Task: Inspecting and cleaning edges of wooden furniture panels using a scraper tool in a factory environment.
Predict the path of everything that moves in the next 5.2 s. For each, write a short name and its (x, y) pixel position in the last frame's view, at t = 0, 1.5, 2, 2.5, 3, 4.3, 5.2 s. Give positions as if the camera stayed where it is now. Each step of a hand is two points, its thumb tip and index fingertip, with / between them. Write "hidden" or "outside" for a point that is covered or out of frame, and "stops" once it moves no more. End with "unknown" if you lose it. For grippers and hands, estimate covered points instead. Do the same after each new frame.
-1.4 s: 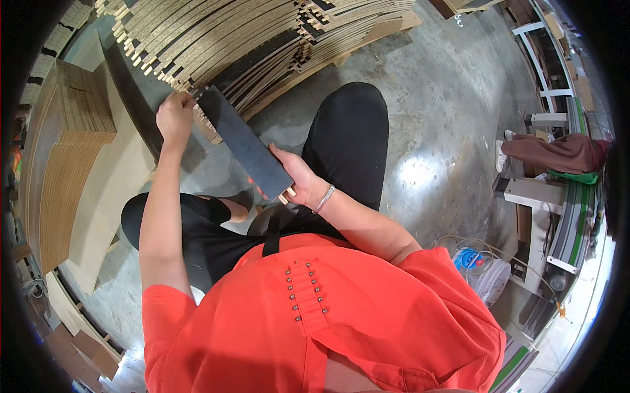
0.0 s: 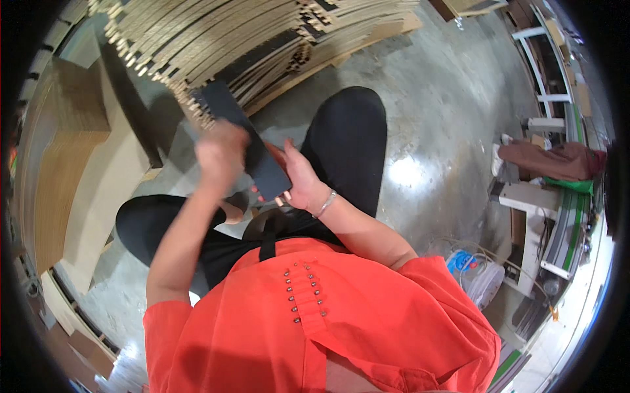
metal scraper blade: hidden (125, 186) (138, 163) (133, 163) hidden hidden hidden
dark panel with dowels: (249, 140) (136, 149) stops
dark panel with dowels: hidden outside outside (233, 92) (245, 141) (254, 141) (249, 138)
left hand: (238, 145)/(241, 144) (136, 196)/(134, 197) (146, 177)/(145, 180) (140, 177)/(138, 177) (206, 97)/(205, 95) (229, 109)/(230, 108) (227, 127)/(228, 125)
right hand: (288, 137)/(256, 144) (157, 148)/(148, 145) outside (274, 151)/(293, 111) (253, 135)/(241, 145) (267, 127)/(243, 141) (256, 156)/(247, 143)

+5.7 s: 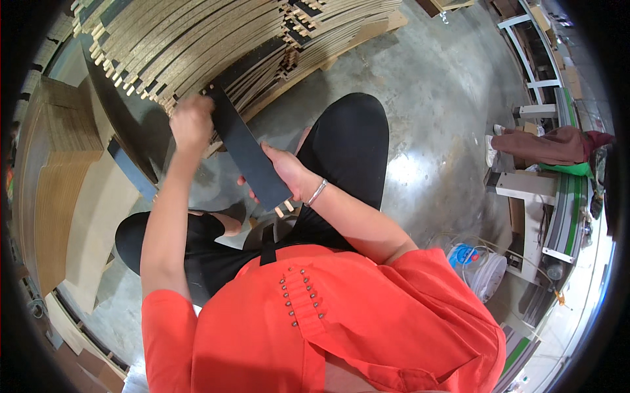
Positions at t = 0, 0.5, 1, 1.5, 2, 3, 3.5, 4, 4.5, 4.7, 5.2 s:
metal scraper blade: hidden hidden (148, 204) (140, 209) (142, 185) (152, 176) (152, 179) (163, 146) hidden hidden hidden
dark panel with dowels: (248, 149) (248, 150) (221, 189) (136, 177) (126, 166) stops
dark panel with dowels: hidden hidden hidden hidden hidden outside outside (240, 160) (246, 156) stops
left hand: (211, 109)/(212, 108) (233, 138)/(235, 138) (159, 216)/(157, 216) (146, 213)/(141, 215) (147, 201)/(144, 201) (154, 194)/(150, 193) (152, 198)/(149, 197) (164, 162)/(160, 160) (241, 169)/(241, 171) (204, 128)/(205, 129) (266, 191)/(265, 193)
right hand: (264, 143)/(245, 166) (265, 143)/(248, 167) (228, 186)/(229, 201) (139, 171)/(141, 172) (150, 127)/(144, 118) outside outside (269, 208)/(271, 184) (293, 152)/(259, 174) (297, 148)/(255, 170) (304, 143)/(261, 167)

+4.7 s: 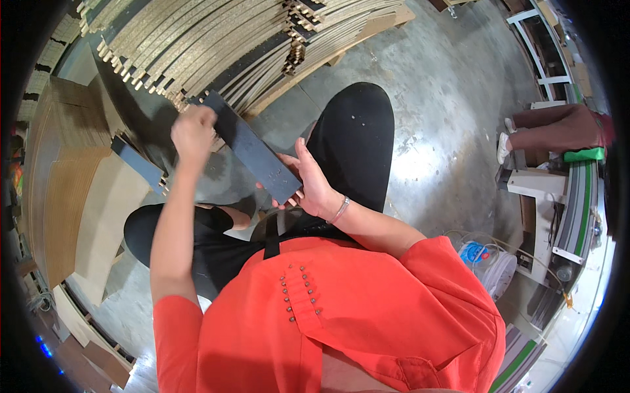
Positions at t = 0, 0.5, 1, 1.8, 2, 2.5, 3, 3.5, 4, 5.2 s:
metal scraper blade: hidden hidden hidden (228, 153) (223, 163) (241, 159) (141, 209) (120, 221) (233, 147) hidden
dark panel with dowels: (252, 148) (253, 144) (256, 145) (231, 166) (225, 172) (236, 168) (144, 207) (125, 208) (248, 150) (254, 143)
left hand: (212, 120)/(213, 121) (271, 181)/(271, 182) (217, 117)/(214, 116) (221, 171)/(224, 165) (218, 177)/(220, 173) (247, 168)/(249, 164) (135, 243)/(132, 233) (129, 238)/(123, 232) (226, 161)/(227, 159) (217, 112)/(218, 114)
right hand: (302, 138)/(262, 160) (310, 135)/(267, 158) (294, 144)/(266, 163) (332, 211)/(323, 195) (378, 90)/(382, 79) (349, 195)/(342, 183) (335, 134)/(344, 112) (228, 177)/(224, 161) (268, 181)/(260, 184) (280, 186)/(288, 151)

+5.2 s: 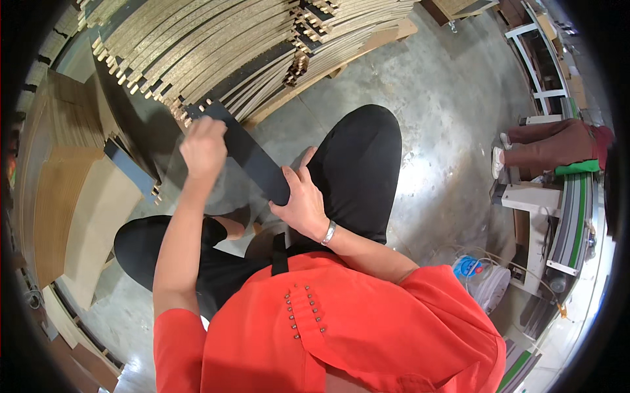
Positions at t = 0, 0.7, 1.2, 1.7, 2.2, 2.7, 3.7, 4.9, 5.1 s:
metal scraper blade: hidden (115, 182) (116, 182) (116, 176) (125, 172) (223, 137) hidden (250, 138) hidden
dark panel with dowels: (249, 157) (136, 168) (121, 174) stops
dark panel with dowels: hidden hidden outside outside outside (236, 134) (246, 129) (252, 148) (250, 145)
left hand: (211, 122)/(213, 125) (122, 197)/(118, 198) (122, 196)/(118, 199) (122, 195)/(121, 195) (130, 188)/(130, 188) (214, 155)/(210, 152) (216, 116)/(217, 120) (253, 161)/(254, 164) (272, 174)/(270, 176)
right hand: (275, 203)/(285, 167) (159, 196)/(162, 173) (137, 198)/(134, 171) (189, 50)/(163, 32) outside (276, 178)/(291, 152) (279, 176)/(293, 149) (323, 146)/(272, 160) (324, 145)/(274, 158)

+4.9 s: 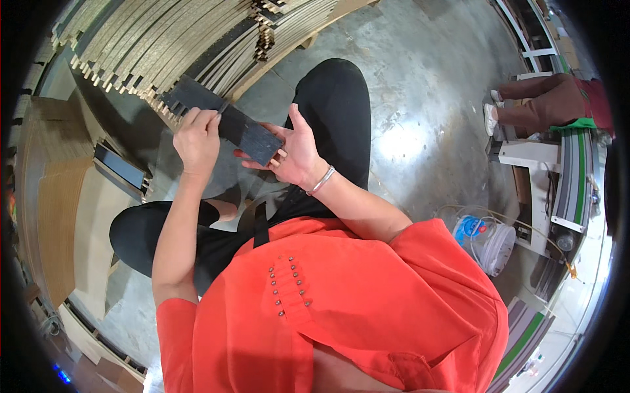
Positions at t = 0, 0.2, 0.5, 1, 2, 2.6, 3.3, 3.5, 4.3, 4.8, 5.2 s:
metal scraper blade: (222, 108) hidden hidden hidden hidden hidden (251, 166) (133, 178) (120, 181) (120, 175) (120, 175)
dark panel with dowels: (228, 120) (227, 117) (226, 116) (231, 120) (225, 120) (229, 121) (218, 126) (193, 162) (113, 185) stops
left hand: (228, 130)/(229, 132) (247, 138)/(246, 141) (234, 131)/(236, 130) (207, 102)/(207, 104) (184, 101)/(186, 103) (211, 113)/(212, 113) (235, 175)/(233, 171) (142, 192)/(137, 191) (126, 197)/(122, 198) (126, 191)/(123, 190) (124, 190)/(127, 189)
right hand: (295, 105)/(249, 127) (296, 104)/(250, 126) (297, 103)/(249, 124) (283, 114)/(246, 134) (259, 161)/(265, 123) (256, 162)/(263, 129) (265, 159)/(253, 152) (244, 185)/(234, 179) (135, 197)/(134, 196) (141, 194)/(141, 186) outside

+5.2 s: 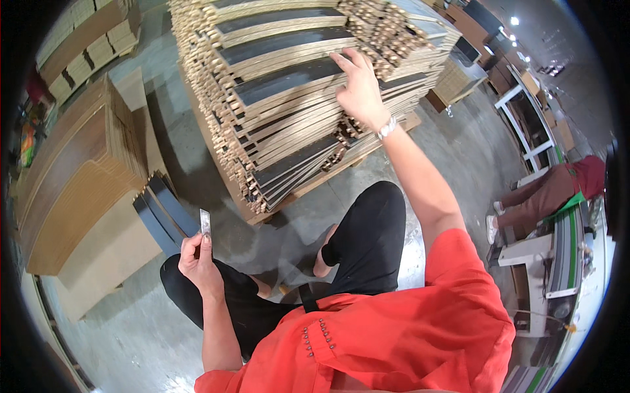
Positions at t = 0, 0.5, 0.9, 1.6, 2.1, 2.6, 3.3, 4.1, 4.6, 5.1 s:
metal scraper blade: (205, 222) (205, 222) (276, 183) (296, 199) (310, 210) (305, 205) (297, 197) (331, 234) (349, 253) (311, 248)
dark panel with dowels: (290, 79) (305, 102) (299, 204) (303, 217) (299, 217) (303, 219) (304, 212) (301, 216) (303, 215) (306, 226)
left hand: (205, 237)/(207, 237) (204, 237)/(205, 237) (266, 193)/(265, 192) (303, 222)/(303, 222) (305, 218)/(303, 219) (273, 191)/(273, 192) (290, 210)/(288, 206) (268, 175)/(267, 178) (333, 254)/(332, 255) (303, 257)/(302, 254)
right hand: (343, 88)/(332, 62) (369, 122)/(371, 98) (328, 246)/(338, 221) (346, 214)/(323, 227) (357, 209)/(317, 223) (349, 213)/(315, 228) (334, 256)/(327, 230) (322, 248)/(316, 239) (360, 216)/(320, 225) (333, 251)/(320, 242)

